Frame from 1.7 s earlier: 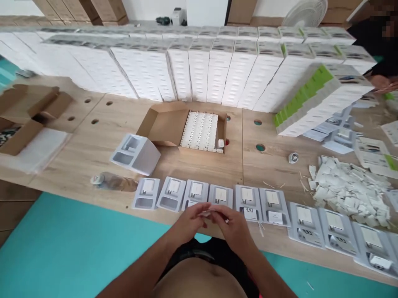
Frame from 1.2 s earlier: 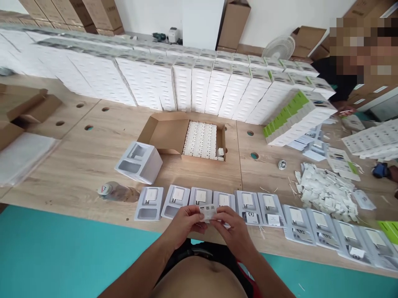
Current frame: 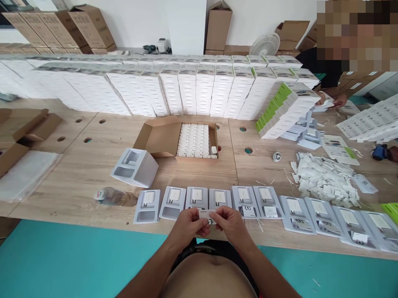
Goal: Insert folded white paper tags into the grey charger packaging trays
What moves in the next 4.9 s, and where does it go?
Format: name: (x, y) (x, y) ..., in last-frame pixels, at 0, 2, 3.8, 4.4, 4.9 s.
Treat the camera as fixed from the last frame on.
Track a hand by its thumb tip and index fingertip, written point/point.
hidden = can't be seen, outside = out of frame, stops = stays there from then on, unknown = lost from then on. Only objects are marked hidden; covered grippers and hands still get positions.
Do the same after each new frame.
folded white paper tag: hidden hidden (368, 173) (366, 173) (342, 177)

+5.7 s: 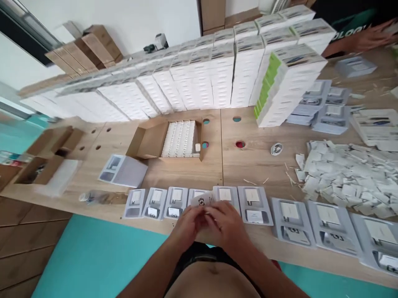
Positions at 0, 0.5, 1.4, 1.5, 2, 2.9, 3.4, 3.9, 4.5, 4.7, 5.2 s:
folded white paper tag: (202, 201) (146, 209) (146, 203) (146, 203) (136, 223) (131, 212) (132, 212) (129, 212) stops
left hand: (205, 205)/(210, 203) (141, 205)/(154, 205) (148, 202)/(154, 205) (147, 203)/(154, 205) (139, 222)/(146, 225) (131, 211)/(132, 213) (132, 209)/(132, 212) (131, 217)/(136, 216) (131, 220)/(136, 218) (130, 221)/(135, 218) (134, 220)/(140, 217)
right hand: (210, 214)/(205, 208) (157, 213)/(150, 211) (150, 201)/(158, 206) (150, 201)/(158, 207) (142, 221)/(148, 227) (156, 224)/(151, 217) (154, 224)/(150, 218) (155, 226)/(149, 219) (154, 223)/(151, 216) (167, 223)/(163, 214) (178, 224)/(175, 215)

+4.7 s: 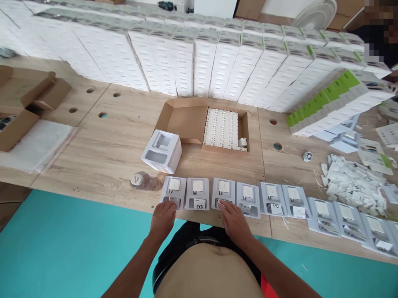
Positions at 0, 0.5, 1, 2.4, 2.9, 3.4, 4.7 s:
coiled white cable: (307, 156) (307, 156) (307, 156) (307, 156) (299, 152) (269, 165) (177, 203)
left hand: (173, 211)/(177, 208) (176, 211)/(180, 207) (180, 208)/(185, 206) unknown
right hand: (225, 215)/(217, 205) (239, 216)/(232, 207) (250, 207)/(242, 205) (282, 200)/(277, 196) (316, 155)/(304, 150) (267, 175)/(264, 175) (177, 207)/(174, 205)

